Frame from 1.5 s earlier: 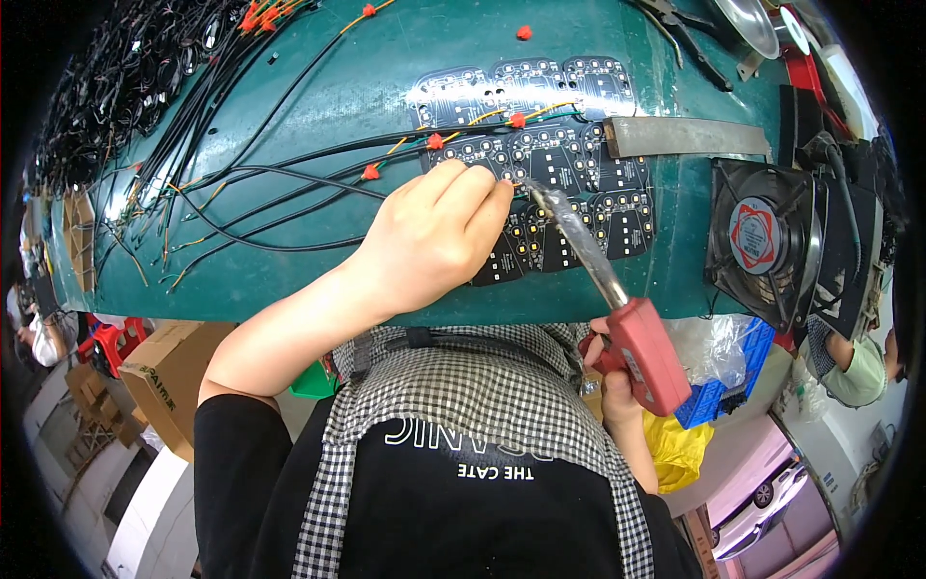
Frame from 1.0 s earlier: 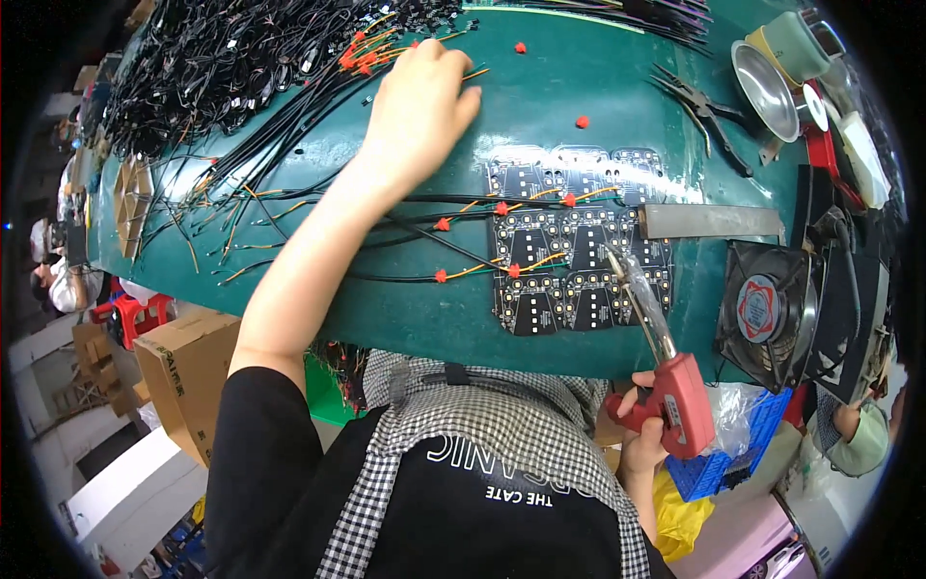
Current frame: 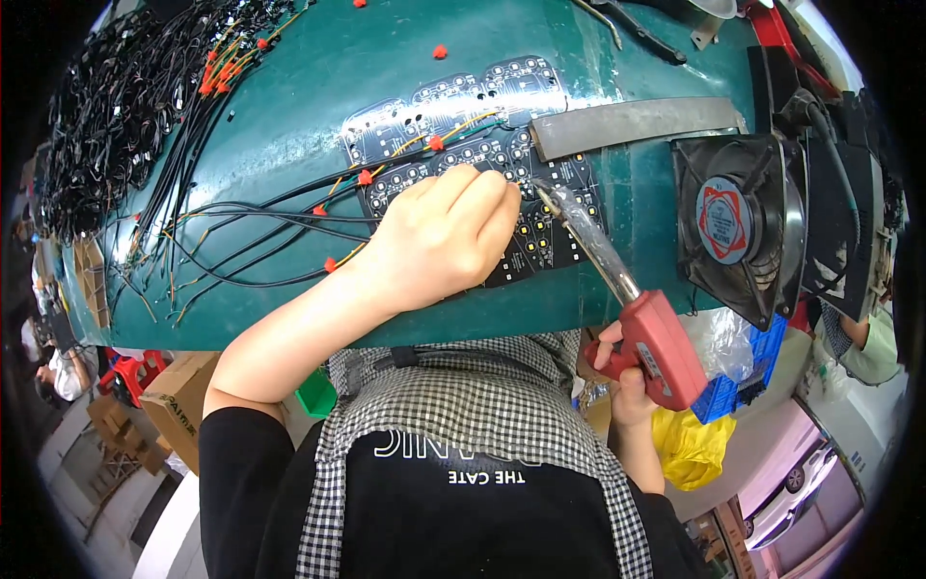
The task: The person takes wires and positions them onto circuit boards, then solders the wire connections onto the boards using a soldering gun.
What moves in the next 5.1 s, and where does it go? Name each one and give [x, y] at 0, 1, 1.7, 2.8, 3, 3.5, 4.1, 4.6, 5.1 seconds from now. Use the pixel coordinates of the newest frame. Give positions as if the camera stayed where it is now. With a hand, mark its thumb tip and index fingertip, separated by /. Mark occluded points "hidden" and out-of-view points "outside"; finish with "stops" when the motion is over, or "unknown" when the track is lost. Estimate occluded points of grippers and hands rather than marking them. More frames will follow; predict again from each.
red soldering gun: [645, 314] [640, 316] [643, 314] [623, 363] [595, 371] [580, 370] stops
black wire with red grommet: hidden hidden hidden [256, 253] [271, 267] [272, 271] stops
left hand: [486, 217]/[507, 191] [485, 220]/[508, 192] [486, 230]/[509, 199] [385, 287]/[400, 264] [395, 320]/[411, 295] [392, 311]/[411, 290] [396, 311]/[412, 292] [410, 311]/[414, 301] [408, 303]/[411, 297]
right hand: [622, 377]/[629, 299] [614, 380]/[631, 297] [617, 379]/[623, 308] [597, 429]/[604, 345] [566, 437]/[583, 349] [552, 431]/[576, 354] [546, 430]/[577, 358] [559, 434]/[581, 355] [555, 430]/[576, 356]

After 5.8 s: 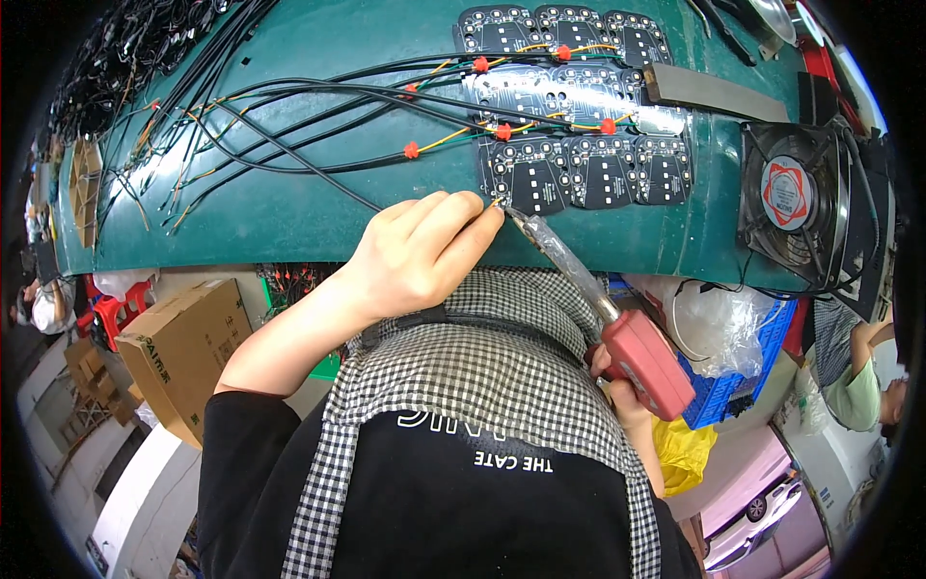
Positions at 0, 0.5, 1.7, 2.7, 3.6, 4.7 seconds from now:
red soldering gun: [625, 330] [664, 318] [671, 323] [667, 330] [650, 332] [694, 323]
black wire with red grommet: [318, 171] [276, 197] stops
black wire with red grommet: hidden hidden [315, 174] [324, 180] [330, 183] [371, 151]
black wire with red grommet: hidden hidden [309, 48] [309, 48] [309, 48] [270, 79]
left hand: [467, 233]/[492, 209] [407, 79]/[409, 55] [508, 218]/[549, 188] [514, 222]/[554, 195] [529, 230]/[560, 204] [442, 12]/outside
right hand: [591, 389]/[616, 325] [648, 381]/[643, 309] [657, 385]/[655, 304] [639, 385]/[652, 315] [617, 384]/[638, 324] [681, 376]/[679, 311]

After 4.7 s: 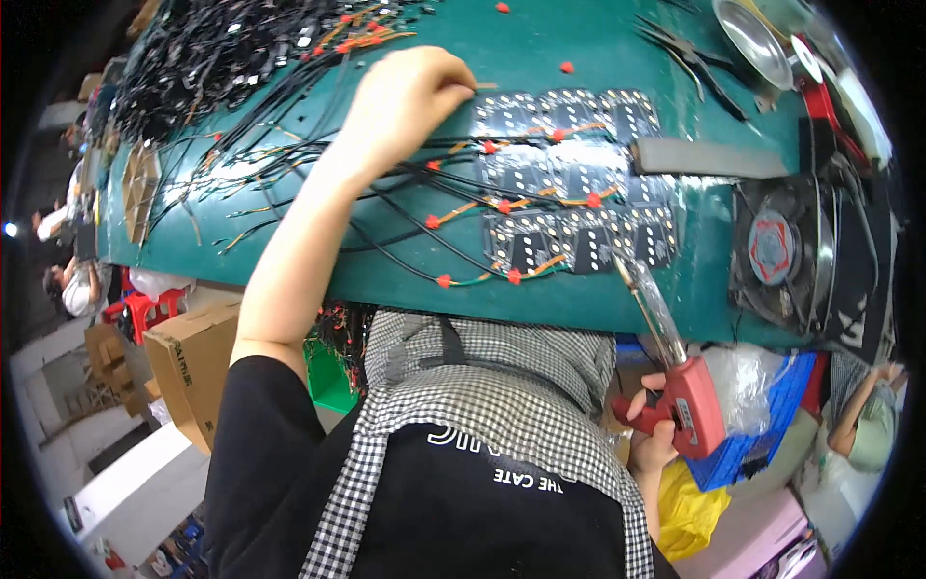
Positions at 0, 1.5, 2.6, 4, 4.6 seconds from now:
red soldering gun: [684, 376] [694, 378] [671, 381] [714, 388] [721, 400]
flat gray metal bar: [709, 158] [709, 158] [709, 158] [709, 158] [721, 123]
black wire with red grommet: [321, 139] [444, 231] [439, 239] [438, 241] [432, 231]
left hand: [462, 91]/[464, 74] [599, 266]/[596, 267] [569, 274]/[602, 252] [591, 271]/[614, 243] [655, 95]/[705, 70]
right hand: [666, 426]/[673, 366] [669, 438]/[671, 371] [627, 427]/[662, 374] [696, 440]/[693, 372] [701, 445]/[705, 387]

